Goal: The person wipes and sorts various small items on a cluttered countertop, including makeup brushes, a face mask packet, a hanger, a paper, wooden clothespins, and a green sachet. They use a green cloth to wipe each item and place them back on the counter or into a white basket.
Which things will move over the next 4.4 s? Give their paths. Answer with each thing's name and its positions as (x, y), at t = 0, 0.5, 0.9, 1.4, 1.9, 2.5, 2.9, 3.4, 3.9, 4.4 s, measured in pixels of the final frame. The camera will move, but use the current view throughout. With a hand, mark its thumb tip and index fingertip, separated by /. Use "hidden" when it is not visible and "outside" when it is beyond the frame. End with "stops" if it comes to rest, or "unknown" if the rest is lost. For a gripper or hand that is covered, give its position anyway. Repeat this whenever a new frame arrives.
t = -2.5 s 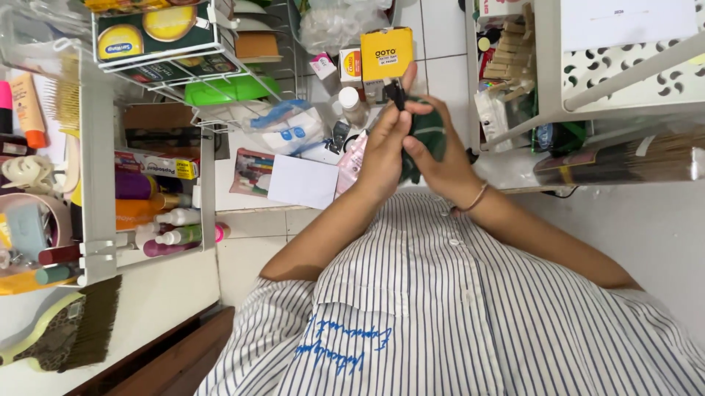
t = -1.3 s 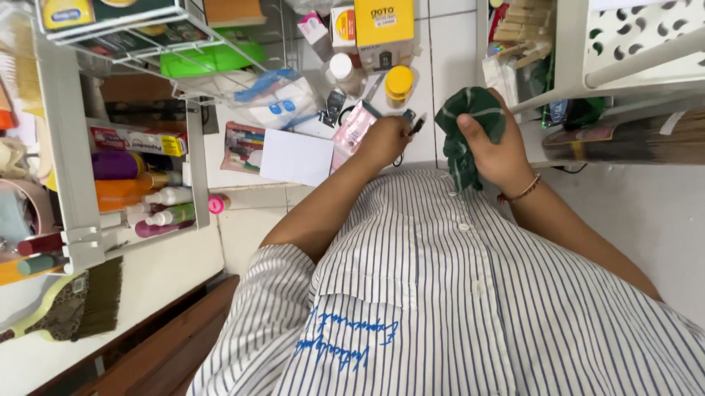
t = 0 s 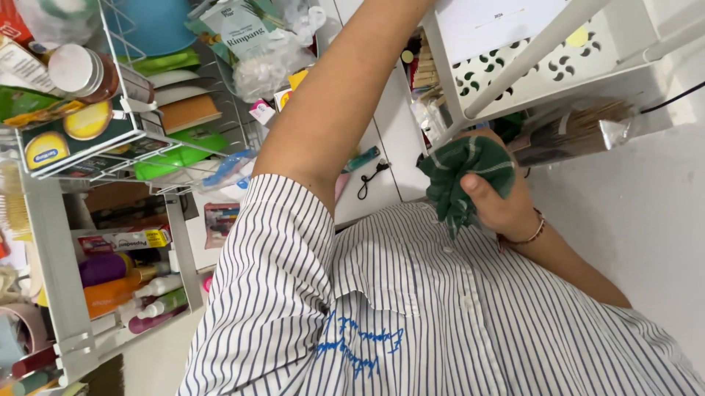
green checked cloth: (463, 176) (459, 178) (456, 179) (380, 151) (369, 179) (375, 175) (363, 153) (364, 180) (389, 174) (394, 165)
white cable: hidden hidden hidden (345, 155) (349, 185) (288, 114) (325, 122) (287, 164) (262, 171) (253, 172)
right hand: (469, 180)/(454, 151) (461, 180)/(452, 149) (462, 182)/(446, 155) (364, 188)/(386, 131) (353, 188)/(352, 167) (368, 181)/(367, 168) (348, 174)/(351, 134) (350, 188)/(352, 163) (376, 178)/(377, 163) (385, 166)/(386, 153)

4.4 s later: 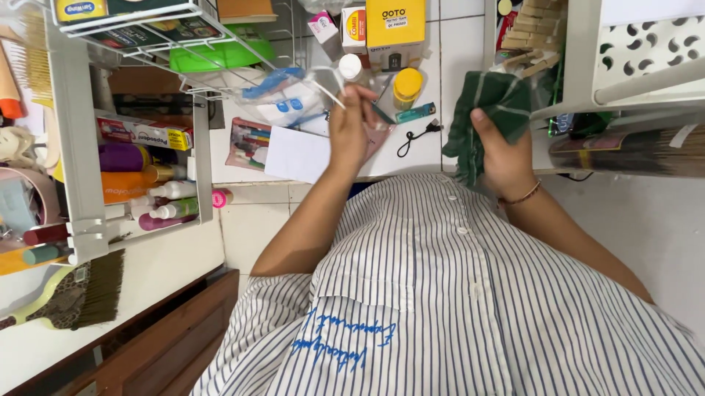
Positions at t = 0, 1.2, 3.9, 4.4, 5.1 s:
green checked cloth: (487, 116) (492, 135) outside (348, 48) (188, 173)
white cable: (328, 91) (418, 151) (433, 139) stops
white paper booklet with emblems: (652, 11) (652, 11) outside (390, 6) (308, 104)
left hand: (350, 90)/(376, 102) (398, 142)/(394, 135) outside (327, 79)/(373, 58) (284, 188)/(284, 162)
right hand: (478, 114)/(480, 101) (479, 137)/(480, 131) outside (355, 88)/(325, 33) (219, 180)/(174, 159)

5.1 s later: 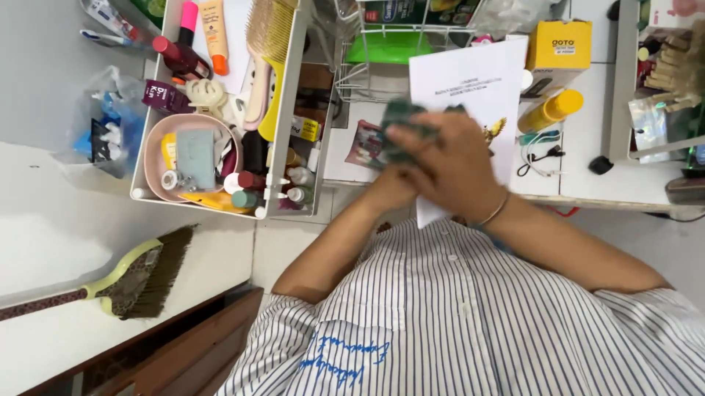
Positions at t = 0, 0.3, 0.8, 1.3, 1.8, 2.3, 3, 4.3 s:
green checked cloth: (405, 130) (519, 47) (528, 87) (449, 141) (387, 183) (371, 189) (478, 123) (447, 188)
white paper booklet with emblems: (467, 105) (448, 137) (421, 96) (439, 114) (422, 120) (429, 120) (420, 121) (404, 152)
left hand: (436, 173)/(442, 149) (415, 176)/(426, 154) (401, 149)/(413, 130) (391, 133)/(400, 114) (359, 114)/(422, 117) (368, 124)/(421, 124) (415, 159)/(426, 151) (359, 160)/(359, 145)
right hand: (422, 144)/(412, 112) (503, 51)/(520, 16) (511, 108)/(538, 75) (504, 109)/(488, 86) (394, 206)/(380, 177) (377, 219)/(358, 200) (473, 120)/(483, 98) (446, 166)/(452, 159)

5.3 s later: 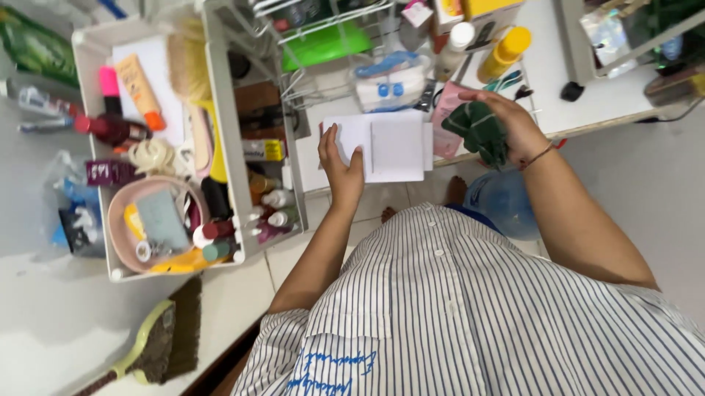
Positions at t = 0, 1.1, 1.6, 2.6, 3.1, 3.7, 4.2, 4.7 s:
green checked cloth: (478, 130) outside (703, 66) (661, 27) outside (693, 30) (675, 39) outside
left hand: (358, 150)/(335, 127) (643, 17)/outside (623, 36)/(627, 6) (599, 55)/(600, 34) (593, 57)/(592, 38) outside/(624, 5) outside outside
right hand: (482, 95)/(462, 95) outside outside/(696, 34) outside outside outside outside outside

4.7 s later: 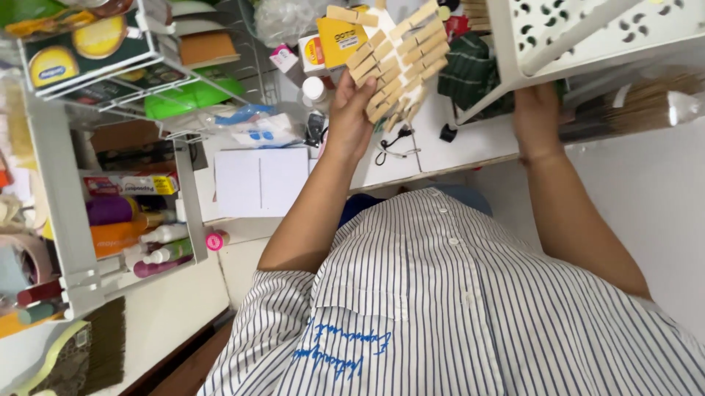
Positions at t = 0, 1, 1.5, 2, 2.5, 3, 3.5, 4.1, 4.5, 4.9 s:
card of wooden clothespins: (397, 64) (237, 194) (182, 193) (193, 190) (198, 196) (202, 195) (200, 185) (204, 184) (212, 181) (208, 180)
left hand: (371, 79)/(369, 55) (258, 176)/(268, 162) (240, 174)/(246, 156) (250, 168)/(260, 156) (259, 174)/(267, 166) (253, 170)/(265, 160) (239, 176)/(254, 160) (236, 173)/(251, 158) (244, 172)/(258, 157) (239, 170)/(255, 156)
right hand: (522, 78)/(522, 64) (289, 137)/(295, 115) (235, 155)/(229, 135) (234, 143)/(236, 132) (231, 152)/(228, 144) (232, 160)/(237, 146) (268, 129)/(268, 130) (283, 134)/(287, 144) stops

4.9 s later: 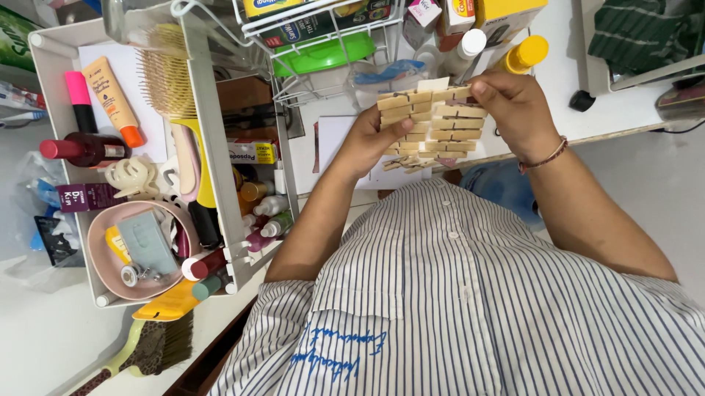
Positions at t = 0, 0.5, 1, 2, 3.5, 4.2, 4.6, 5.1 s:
card of wooden clothespins: (431, 122) (434, 123) (432, 120) (423, 113) (417, 106) (417, 100) (417, 101) (412, 95)
left hand: (409, 122)/(412, 109) (409, 122)/(415, 110) (407, 119)/(413, 107) (399, 112)/(405, 100) (395, 106)/(401, 95) (392, 101)/(400, 89) (393, 101)/(399, 91) (389, 98)/(398, 85)
right hand: (477, 86)/(466, 92) (481, 78)/(468, 88) (478, 73)/(463, 82) (473, 92)/(467, 97) (470, 95)/(465, 96) (467, 94)/(455, 95) (468, 96)/(457, 102) (457, 96)/(445, 96)

